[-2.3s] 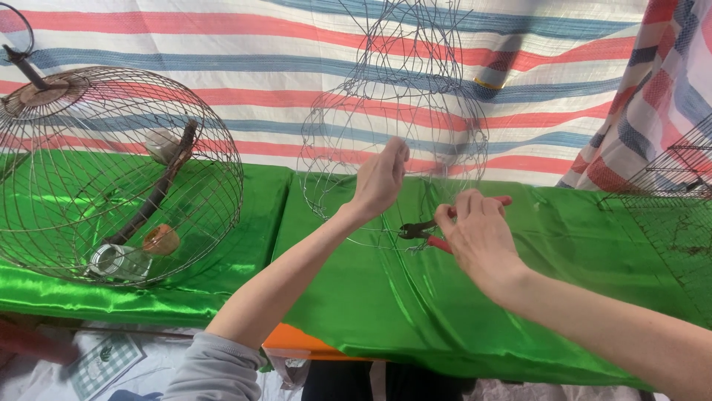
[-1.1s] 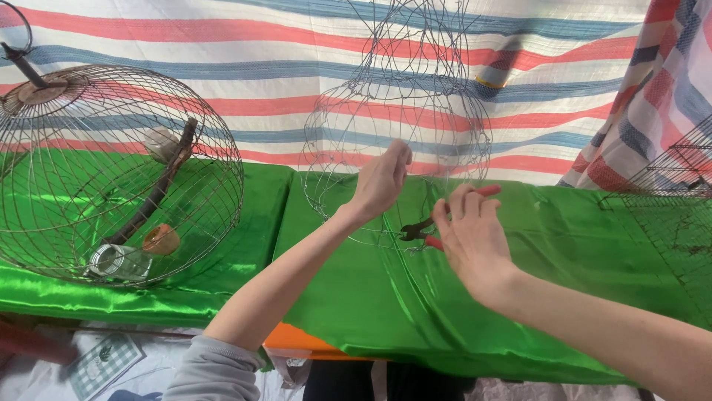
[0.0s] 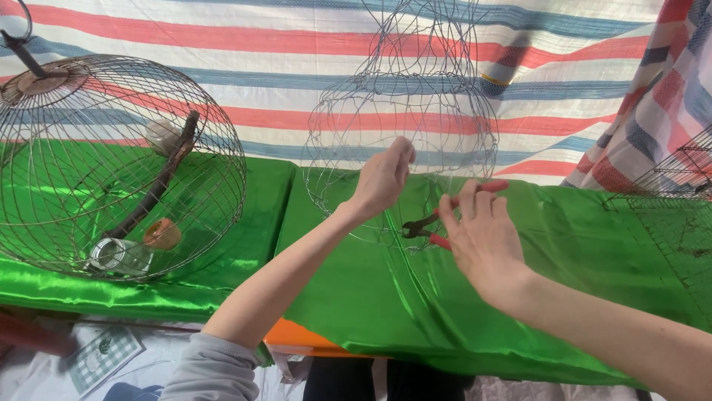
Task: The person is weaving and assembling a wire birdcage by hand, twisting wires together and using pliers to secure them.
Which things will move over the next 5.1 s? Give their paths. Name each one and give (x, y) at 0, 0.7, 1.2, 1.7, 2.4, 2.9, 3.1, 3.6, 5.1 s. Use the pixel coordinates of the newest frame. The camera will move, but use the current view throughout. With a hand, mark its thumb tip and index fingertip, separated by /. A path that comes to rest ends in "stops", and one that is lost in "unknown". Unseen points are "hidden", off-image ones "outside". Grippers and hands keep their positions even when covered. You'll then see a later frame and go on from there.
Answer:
red-handled cutting pliers: (436, 225) (433, 226) (430, 227) (431, 228) (433, 232) (446, 241) (480, 273) (511, 268) (511, 278)
unfinished silver wire birdcage: (402, 125) (402, 126) (400, 126) (401, 126) (403, 127) (403, 125) (404, 129) (406, 138) (403, 152)
thin silver wire strand: hidden hidden hidden hidden hidden hidden hidden (416, 165) (428, 191)
left hand: (404, 155)/(412, 162) (405, 155)/(413, 162) (403, 155)/(410, 161) (400, 153)/(410, 160) (401, 156)/(410, 162) (400, 158)/(408, 164) (401, 161)/(410, 165) (405, 190)/(411, 194) (411, 222)/(420, 217)
right hand: (455, 241)/(452, 200) (451, 241)/(445, 200) (448, 236)/(440, 202) (451, 234)/(445, 205) (455, 236)/(455, 215) (472, 249)/(467, 220) (517, 289)/(506, 258) (508, 289)/(516, 261) (415, 240)/(414, 238)

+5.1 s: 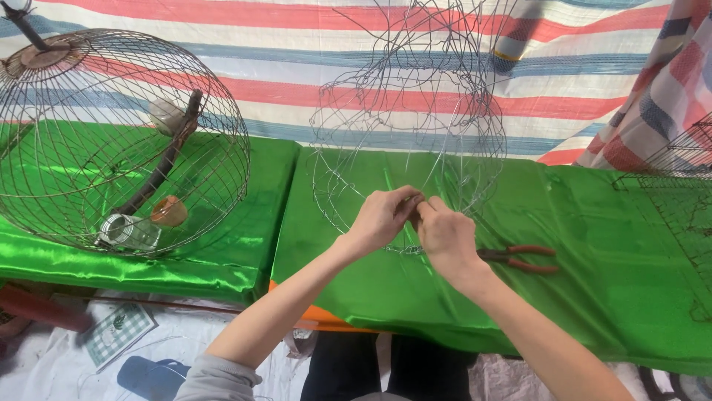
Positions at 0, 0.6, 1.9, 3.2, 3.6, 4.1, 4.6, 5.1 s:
thin silver wire strand: (434, 169) (430, 176) (431, 172) (424, 155) (424, 154) (434, 160) (432, 162) hidden
left hand: (416, 200)/(425, 196) (397, 219)/(396, 215) (409, 218)/(410, 223) (405, 218)/(406, 226) (407, 219)/(408, 224) (409, 221)/(411, 226) stops
right hand: (420, 219)/(419, 217) (418, 209)/(419, 215) (502, 126)/(490, 95) (471, 83)/(461, 81) (464, 65)/(457, 77) (477, 44)/(450, 81) (465, 36)/(441, 76) (460, 114)/(468, 74)

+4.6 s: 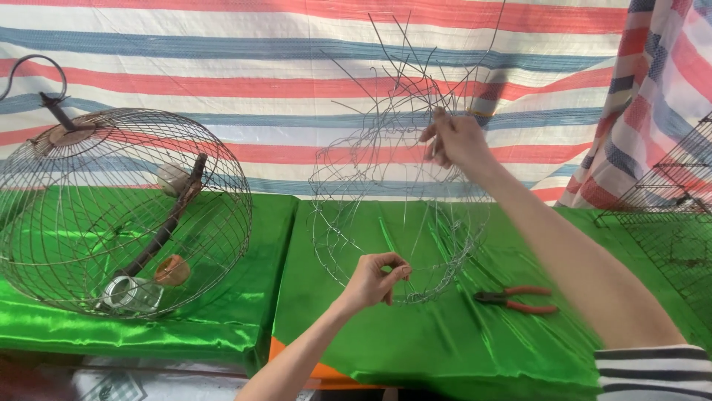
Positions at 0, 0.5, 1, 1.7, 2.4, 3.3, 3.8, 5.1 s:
thin silver wire strand: (423, 214) hidden hidden hidden (398, 227) (398, 229) (402, 226) (408, 232)
right hand: (440, 109)/(424, 140) (443, 173)/(446, 139) (435, 187)/(448, 180) (460, 252)/(447, 243) (420, 231)/(406, 225) (415, 227)/(405, 223) (421, 236)/(419, 233) (420, 277)/(424, 286)

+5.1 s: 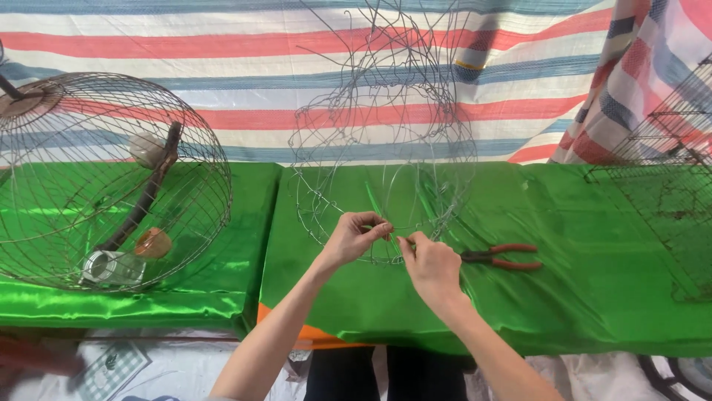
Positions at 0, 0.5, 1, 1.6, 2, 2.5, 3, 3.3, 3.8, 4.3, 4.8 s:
thin silver wire strand: (389, 195) (401, 212) (393, 270) (385, 300) (393, 280) (403, 257) (411, 236) (419, 245) (426, 237) (449, 250) (465, 255)
left hand: (390, 227)/(392, 232) (395, 229)/(395, 234) (398, 226)/(396, 234) (399, 228)/(398, 234) (398, 229)/(398, 233) (398, 231)/(399, 234) (397, 227)/(397, 231) (393, 233)/(397, 231) (386, 248)/(394, 233) stops
right hand: (403, 240)/(408, 249) (401, 256)/(406, 265) (392, 312)/(407, 323) (383, 358)/(408, 380) (413, 209)/(426, 238) (429, 221)/(430, 248) (395, 248)/(395, 250) (408, 242)/(404, 246) (416, 239)/(403, 244) (420, 247)/(403, 251) (411, 257)/(398, 257)

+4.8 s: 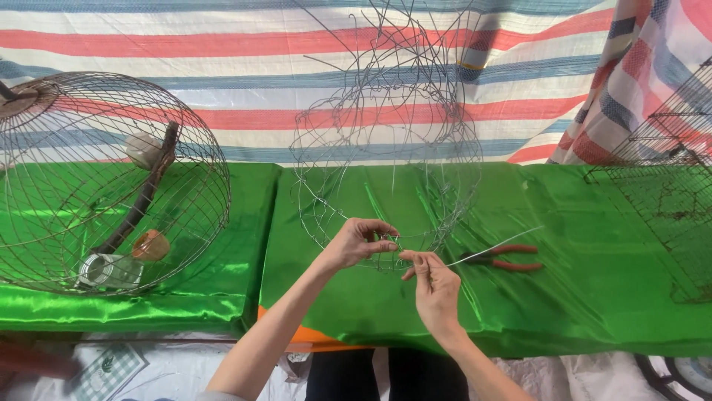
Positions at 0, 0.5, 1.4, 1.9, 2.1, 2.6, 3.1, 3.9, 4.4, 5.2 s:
unfinished silver wire birdcage: (387, 146) (385, 145) (385, 144) (386, 144) (387, 145) (387, 145) (387, 143) (389, 144) (388, 144) (388, 120)
thin silver wire strand: (469, 257) (433, 201) (421, 171) (416, 166) (424, 162) (418, 140) (406, 156) (408, 144) (409, 151) (392, 123)
left hand: (394, 248)/(398, 238) (396, 239)/(398, 233) (396, 238)/(401, 234) (401, 239)/(405, 233) (401, 247)/(402, 238) (403, 243)/(404, 237) (405, 236)/(407, 236) (402, 237)/(405, 232) (385, 240)/(387, 227) (368, 244)/(367, 236)
right hand: (415, 260)/(402, 259) (401, 235)/(394, 244) (400, 181)/(394, 202) (398, 189)/(407, 184) (401, 187)/(411, 142) (395, 174)/(398, 138) (390, 172)/(393, 153) (393, 159)/(396, 162) (398, 157)/(393, 147) (387, 81)/(390, 90)

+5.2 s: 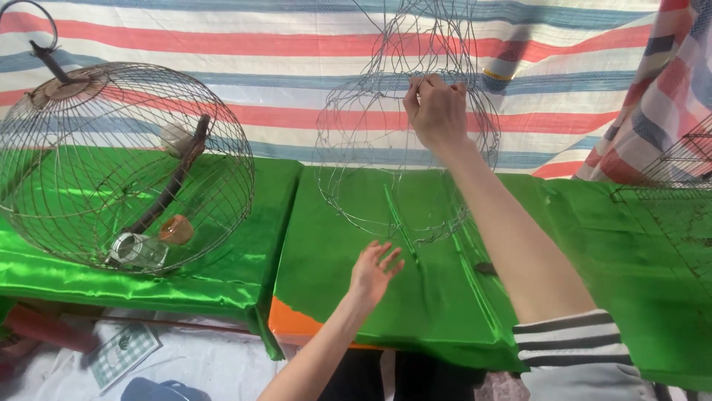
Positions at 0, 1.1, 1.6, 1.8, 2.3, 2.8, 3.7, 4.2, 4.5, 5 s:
thin silver wire strand: (411, 128) (407, 139) (409, 140) (406, 141) (409, 142) (406, 139) (405, 142) (422, 135) (429, 137) (433, 142)
left hand: (380, 245)/(379, 238) (384, 240)/(384, 232) (384, 237)/(386, 233) (389, 237)/(387, 236) (390, 240)/(391, 234) (386, 236)/(384, 233) (382, 246)/(377, 244) (396, 205)/(392, 188) (397, 211)/(401, 209) (402, 217)/(404, 215)
right hand: (408, 86)/(411, 96) (414, 87)/(413, 98) (417, 84)/(415, 97) (414, 86)/(412, 81) (418, 88)/(417, 85) (421, 87)/(419, 77) (420, 104)/(410, 100) (410, 137)/(404, 132) (412, 144)/(404, 138) (416, 155)/(412, 132)

